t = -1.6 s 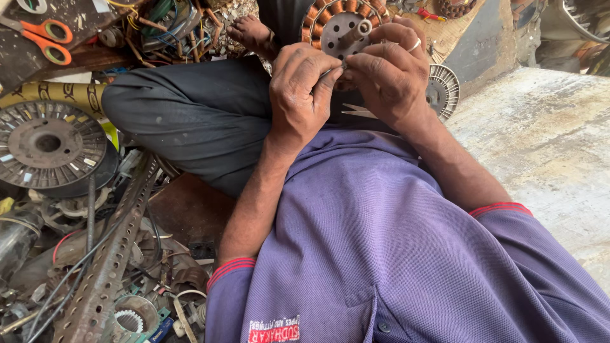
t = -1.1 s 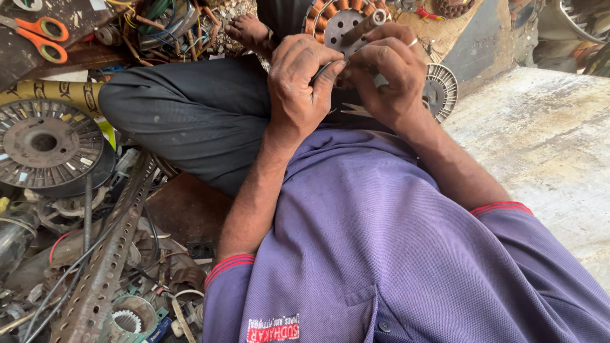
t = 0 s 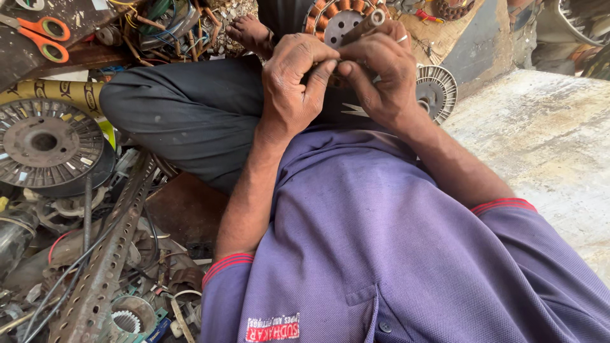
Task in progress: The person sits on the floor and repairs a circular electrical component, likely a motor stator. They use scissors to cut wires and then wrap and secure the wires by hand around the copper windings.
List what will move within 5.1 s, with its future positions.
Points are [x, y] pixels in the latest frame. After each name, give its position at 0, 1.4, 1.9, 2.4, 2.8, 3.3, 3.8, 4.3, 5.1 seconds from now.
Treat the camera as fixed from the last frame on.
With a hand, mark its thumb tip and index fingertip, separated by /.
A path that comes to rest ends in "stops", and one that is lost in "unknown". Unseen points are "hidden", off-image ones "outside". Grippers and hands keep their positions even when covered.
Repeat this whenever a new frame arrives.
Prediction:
copper-wound motor stator: [347, 32] [356, 32] [348, 35] [352, 39] [358, 42] [364, 46] [358, 28] [363, 25] [348, 36]
left hand: [333, 57]/[330, 55] [335, 77]/[331, 72] [320, 65]/[317, 64] [294, 39]/[295, 34] [314, 7]/outside [366, 20]/outside [371, 44]/[370, 26] [372, 44]/[372, 20] [365, 43]/[368, 4]
right hand: [338, 67]/[345, 55] [367, 55]/[373, 50] [370, 70]/[373, 59] [347, 52]/[353, 27] [349, 79]/[357, 15] [387, 7]/outside outside [399, 18]/[402, 15] [402, 53]/[406, 28]

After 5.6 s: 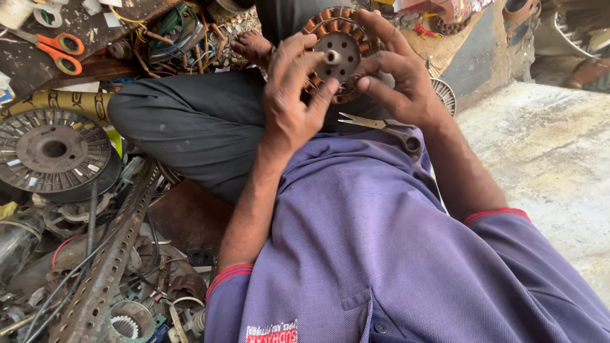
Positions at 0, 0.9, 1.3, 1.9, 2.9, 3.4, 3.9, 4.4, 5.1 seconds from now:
copper-wound motor stator: [337, 55] [336, 54] [338, 55] [340, 61] outside hidden hidden hidden hidden
grey-handled scissors: [383, 126] [383, 126] [383, 126] [383, 126] [383, 126] [383, 126] [383, 126] [398, 127] [319, 89]
left hand: [337, 80]/[322, 54] [351, 94]/[346, 92] [351, 105]/[344, 105] [351, 105]/[333, 103] [254, 85]/[244, 83] [255, 76]/[245, 77] [254, 70]/[245, 70] [252, 73]/[243, 72] [196, 64]/[174, 56]
right hand: [358, 85]/[357, 78] [372, 82]/[370, 74] [383, 76]/[382, 68] [358, 85]/[367, 57] outside unknown

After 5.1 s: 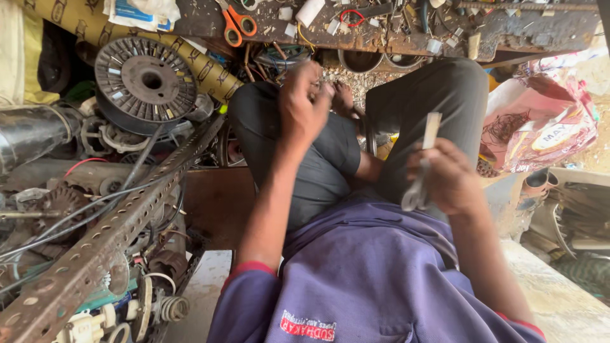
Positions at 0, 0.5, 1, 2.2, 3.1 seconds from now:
grey-handled scissors: [423, 164] [400, 163] [398, 161] [398, 159] [393, 156]
crumpled whitish plastic bag: [152, 8] [152, 8] hidden outside outside
flat blue and white packet: [133, 15] [133, 15] [133, 15] [133, 15] outside
left hand: [328, 84]/[320, 69] outside [274, 19]/[247, 6] outside [202, 0]/outside
right hand: [433, 151]/[422, 146] [402, 157]/[396, 155] [401, 153]/[394, 149] [405, 148]/[395, 142] [401, 146]/[391, 141]

